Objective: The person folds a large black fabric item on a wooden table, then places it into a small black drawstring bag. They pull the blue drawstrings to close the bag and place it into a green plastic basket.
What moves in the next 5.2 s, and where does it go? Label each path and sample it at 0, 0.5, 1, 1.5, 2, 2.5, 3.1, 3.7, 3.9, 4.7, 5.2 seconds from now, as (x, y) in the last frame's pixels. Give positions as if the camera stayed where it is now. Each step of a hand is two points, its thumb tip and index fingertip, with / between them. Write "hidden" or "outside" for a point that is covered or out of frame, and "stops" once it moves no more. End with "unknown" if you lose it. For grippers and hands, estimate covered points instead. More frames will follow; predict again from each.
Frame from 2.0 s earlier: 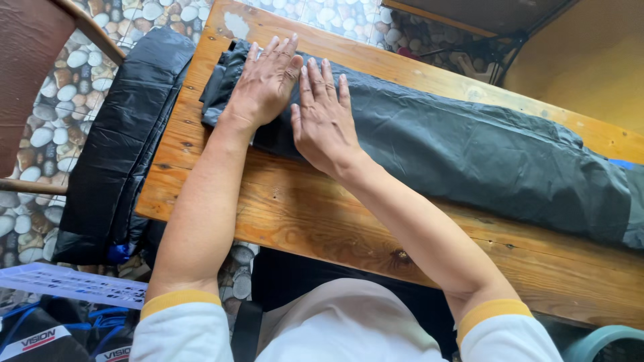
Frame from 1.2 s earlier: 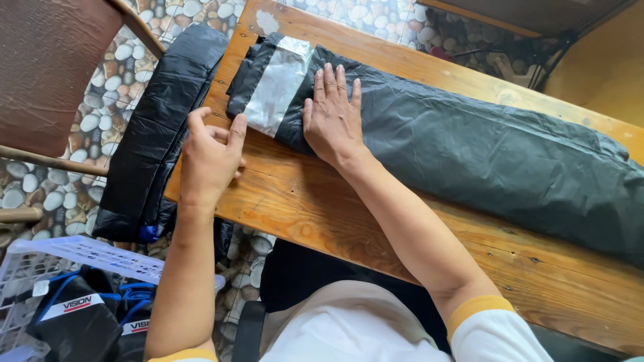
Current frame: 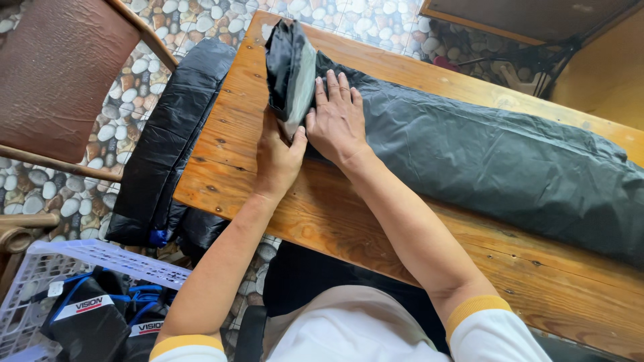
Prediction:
large black fabric cover: (443, 146) (450, 152) (473, 158) (480, 161) (488, 161) (498, 161) (501, 160) (501, 161) (499, 163) (506, 165) (517, 167)
left hand: (301, 127)/(277, 98) (308, 138)/(312, 97) (331, 158)/(352, 119) (343, 172)/(360, 146) (365, 125)/(359, 95) (361, 140)/(371, 92) (328, 119)/(305, 106) (354, 134)/(334, 122) (353, 137)/(329, 127) (362, 143)/(341, 132) (369, 159)/(352, 136)
right hand: (312, 112)/(320, 80) (330, 89)/(332, 84) (366, 87)/(380, 65) (359, 115)/(362, 87) (360, 122)/(364, 91) (337, 100)/(354, 67) (342, 102)/(359, 82) (346, 102)/(358, 77) (362, 96)/(367, 74) (381, 102)/(390, 77) (388, 96)/(386, 75)

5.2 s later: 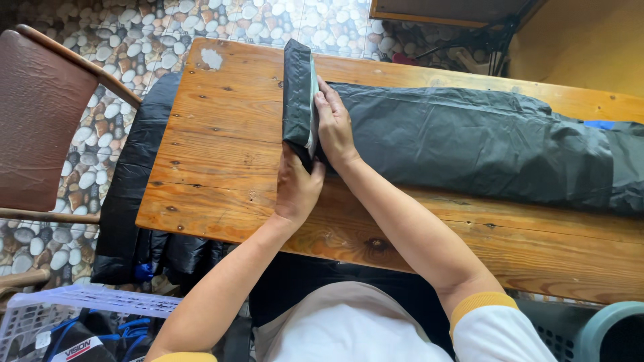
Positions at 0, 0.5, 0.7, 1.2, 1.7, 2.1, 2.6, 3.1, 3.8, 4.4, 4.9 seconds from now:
large black fabric cover: (448, 139) (458, 141) (461, 142) (471, 141) (476, 142) (475, 144) (474, 142) (475, 140) (483, 139) stops
left hand: (314, 155)/(295, 137) (315, 166)/(301, 122) (325, 166)/(314, 128) (327, 165)/(326, 126) (325, 167)/(336, 132) (309, 161)/(326, 126) (329, 106)/(310, 99) (330, 90)/(314, 104) (380, 126)/(374, 95) (379, 131)/(373, 100) (377, 129)/(372, 102)
right hand: (319, 94)/(315, 76) (327, 62)/(343, 59) (332, 86)/(338, 73) (369, 101)/(377, 81) (371, 111)/(385, 77) (355, 110)/(373, 79) (356, 122)/(370, 92) (354, 122)/(367, 90) (389, 137)/(403, 105) (380, 140)/(389, 109) (366, 151)/(370, 119)

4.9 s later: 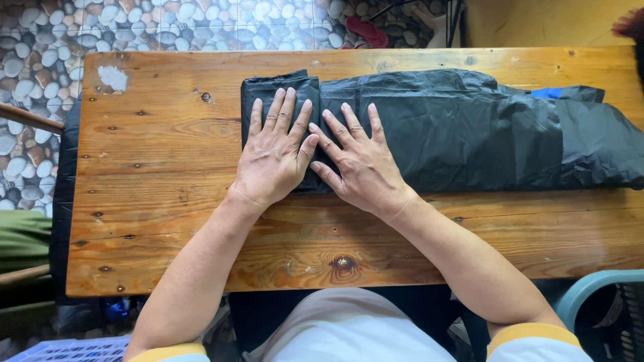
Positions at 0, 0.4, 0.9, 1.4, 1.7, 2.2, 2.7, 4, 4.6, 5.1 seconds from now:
large black fabric cover: (438, 133) (437, 133) (441, 134) (439, 133) (437, 133) (438, 136) (447, 136) (447, 130) (450, 136) (456, 133)
left hand: (319, 137)/(310, 103) (265, 122)/(237, 121) (272, 156)/(255, 154) (310, 162)/(275, 142) (296, 165)/(260, 140) (301, 161)/(272, 153) (314, 176)/(290, 131) (309, 175)/(308, 131) (301, 173)/(317, 130) (350, 162)/(333, 110)
right hand: (310, 166)/(309, 126) (309, 167)/(307, 128) (311, 164)/(308, 126) (310, 159)/(307, 122) (317, 153)/(307, 120) (333, 152)/(333, 114) (321, 158)/(319, 128) (355, 138)/(376, 88) (356, 142)/(361, 102) (356, 140)/(358, 103)

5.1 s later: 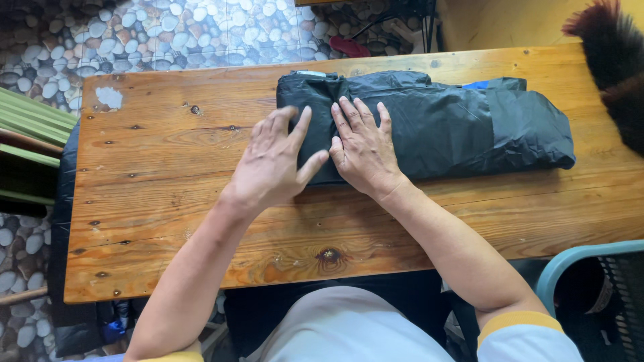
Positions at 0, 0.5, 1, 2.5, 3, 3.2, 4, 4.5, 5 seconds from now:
left hand: (327, 157)/(309, 112) (341, 141)/(326, 108) (294, 95)/(288, 107) (380, 146)/(378, 112) stops
right hand: (333, 140)/(333, 106) (343, 138)/(346, 102) (346, 138)/(348, 103) (422, 85)/(417, 69) (511, 68)/(501, 55) (505, 112)/(497, 98) (508, 164)/(492, 165) (477, 144)/(477, 149) (457, 145)/(470, 140)

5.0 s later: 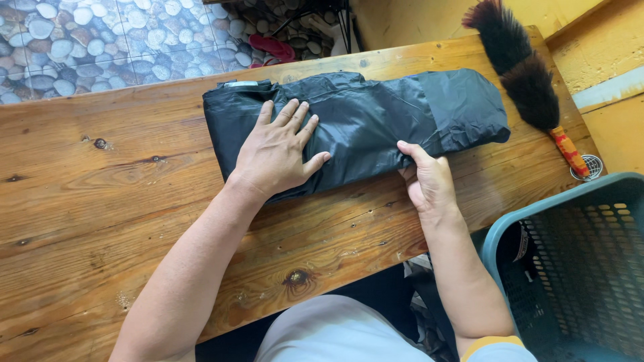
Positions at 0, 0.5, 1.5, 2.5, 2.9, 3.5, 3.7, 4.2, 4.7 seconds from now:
left hand: (329, 156)/(316, 119) (329, 157)/(317, 119) (297, 96)/(281, 66) (286, 78)/(277, 89) (283, 77)/(279, 81) (280, 72)/(293, 79) (279, 73)/(293, 81) (308, 98)/(292, 92) (306, 95)/(290, 96)
right hand: (397, 143)/(407, 137) (473, 149)/(507, 146) (326, 93)/(325, 75) (350, 74)/(347, 67) (355, 71)/(354, 63) (360, 75)/(351, 79) (364, 75)/(345, 74) (344, 98)/(347, 87) (343, 86)/(338, 88)

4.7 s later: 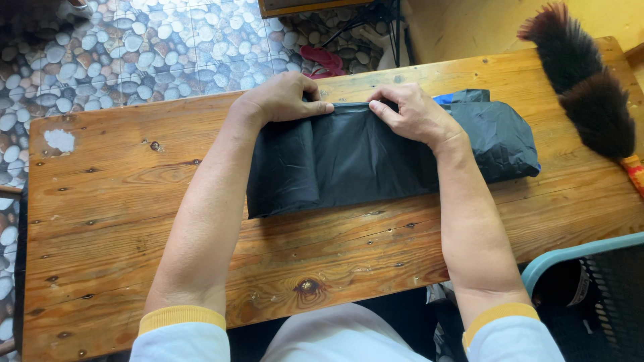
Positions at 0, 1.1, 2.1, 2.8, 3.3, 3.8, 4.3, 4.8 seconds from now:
large black fabric cover: (386, 151) (384, 152) (377, 150) (374, 149) (374, 150) (380, 146) (344, 142) (330, 143)
left hand: (333, 110)/(319, 110) (356, 147)/(344, 117) (359, 154)/(343, 122) (358, 154)/(342, 122) (360, 150)/(342, 121) (364, 158)/(341, 122) (357, 158)/(343, 126) (337, 149)/(333, 107)
right hand: (370, 102)/(366, 103) (361, 116)/(371, 109) (432, 79)/(402, 72) (471, 193)/(455, 193) (430, 171)/(439, 188) (409, 162)/(428, 157) (400, 187)/(392, 148) (359, 177)/(346, 133)

